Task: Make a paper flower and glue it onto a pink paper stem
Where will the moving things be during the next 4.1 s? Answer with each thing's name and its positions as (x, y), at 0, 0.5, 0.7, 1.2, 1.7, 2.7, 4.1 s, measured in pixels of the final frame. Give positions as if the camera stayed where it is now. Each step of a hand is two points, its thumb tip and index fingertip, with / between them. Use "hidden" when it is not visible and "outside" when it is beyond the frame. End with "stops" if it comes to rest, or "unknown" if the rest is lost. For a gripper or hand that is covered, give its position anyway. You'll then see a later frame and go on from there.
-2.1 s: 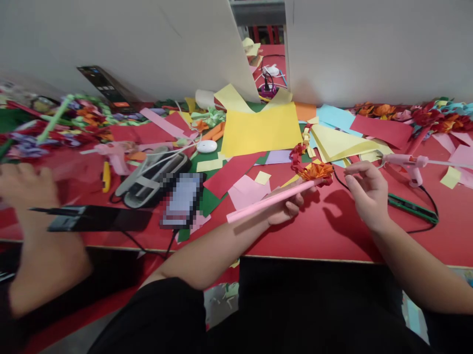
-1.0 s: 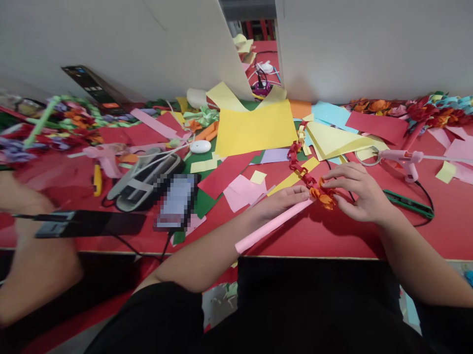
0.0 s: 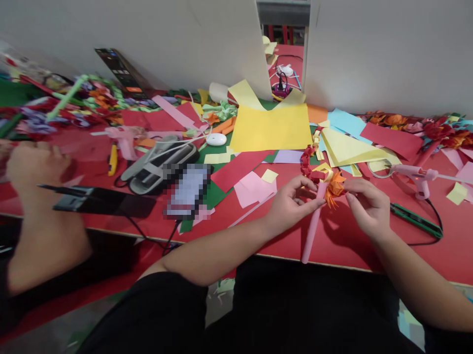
orange paper flower on pink stem: (317, 208) (316, 208) (317, 209) (316, 210) (319, 211) (318, 212) (293, 199)
left hand: (330, 200)/(314, 193) (333, 207)/(320, 190) (333, 207)/(320, 190) (331, 204)/(324, 188) (327, 197)/(321, 186) (329, 202)/(324, 191) (312, 181)/(315, 178)
right hand: (344, 194)/(339, 191) (340, 194)/(340, 192) (339, 194)/(340, 193) (339, 193)/(341, 192) (339, 195)/(340, 193) (339, 196)/(341, 194) (358, 188)/(351, 183)

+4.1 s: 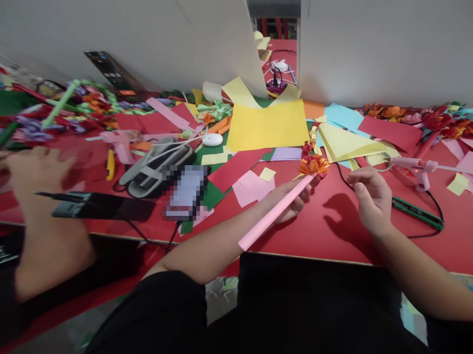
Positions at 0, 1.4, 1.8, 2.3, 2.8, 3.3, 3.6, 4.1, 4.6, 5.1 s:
orange paper flower on pink stem: (291, 197) (316, 208) (320, 206) stops
left hand: (309, 177)/(312, 174) (326, 196)/(313, 188) (326, 199)/(313, 190) stops
right hand: (355, 182)/(348, 178) (337, 185)/(338, 183) (335, 187)/(336, 184) (339, 186)/(340, 186) (341, 185)/(342, 185) (340, 186)/(341, 187) (340, 186)/(341, 187) (341, 187)/(342, 188) stops

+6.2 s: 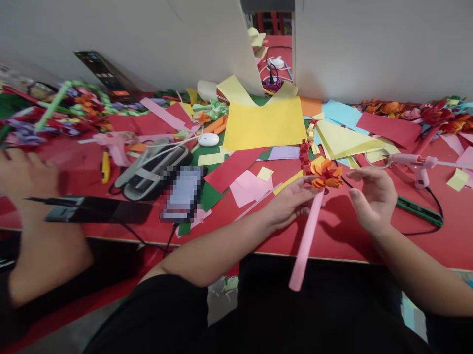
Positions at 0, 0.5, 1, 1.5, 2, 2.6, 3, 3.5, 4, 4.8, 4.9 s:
orange paper flower on pink stem: (313, 215) (291, 200) (300, 209) (315, 198) (313, 193) (311, 199) (312, 201) (309, 196) (303, 190) stops
left hand: (321, 189)/(319, 180) (308, 186)/(320, 181) (312, 186)/(318, 184) (316, 181)/(314, 178) (314, 178)/(314, 176) (320, 184)/(318, 182) (322, 188)/(322, 186) (317, 182)/(315, 183) (309, 174)/(309, 174) (306, 173)/(304, 172) (306, 173)/(304, 171)
right hand: (349, 187)/(353, 172) (361, 181)/(356, 178) (360, 181)/(355, 179) (354, 182)/(352, 189) (310, 210)/(312, 206) (333, 188)/(333, 190) (342, 181)/(333, 182) (358, 176)/(365, 180) (431, 148)/(429, 160) (416, 160)/(407, 161) (395, 176)/(379, 174)

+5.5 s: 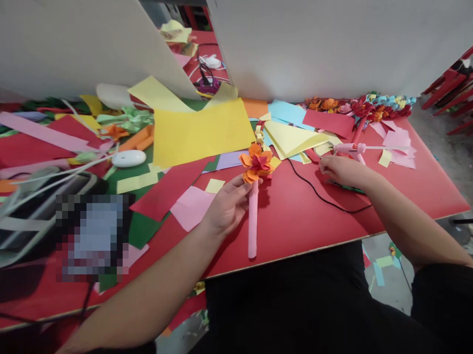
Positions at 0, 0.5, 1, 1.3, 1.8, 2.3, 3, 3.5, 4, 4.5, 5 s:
right hand: (326, 172)/(323, 175) (355, 190)/(353, 183) (358, 188)/(351, 184) (346, 186)/(344, 190) (343, 170)/(338, 171) (351, 185)/(341, 185) (338, 177)/(338, 181) (327, 172)/(334, 172) (354, 126)/(357, 132) (336, 179)/(319, 170) (326, 182)/(331, 179)

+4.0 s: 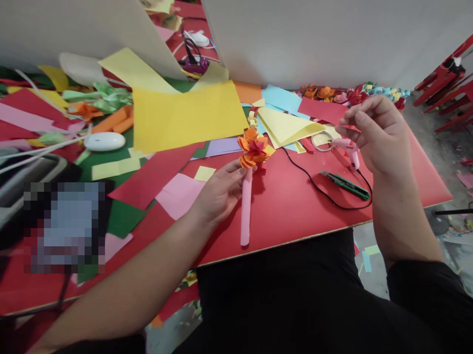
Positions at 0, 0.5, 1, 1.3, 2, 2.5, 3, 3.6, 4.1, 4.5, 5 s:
green utility knife: (346, 185) (346, 185) (346, 185) (346, 185) (346, 185) (346, 185) (346, 185) (346, 185) (346, 185) (340, 182) (359, 184)
right hand: (351, 110)/(353, 118) (330, 168)/(313, 160) (320, 173)/(325, 169) (318, 174)/(318, 175) (367, 179)/(352, 180) (381, 174)/(340, 173) (391, 169)/(320, 168) (303, 229)/(308, 207) (305, 217)/(304, 202) (348, 190)/(343, 185) (366, 192)/(361, 185)

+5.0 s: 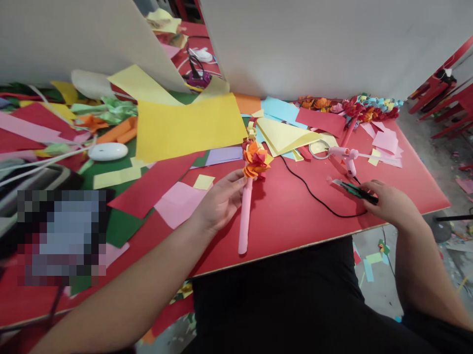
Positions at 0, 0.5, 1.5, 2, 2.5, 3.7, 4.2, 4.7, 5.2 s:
right hand: (363, 198)/(358, 192) (338, 184)/(337, 181) (344, 135)/(355, 138) unknown

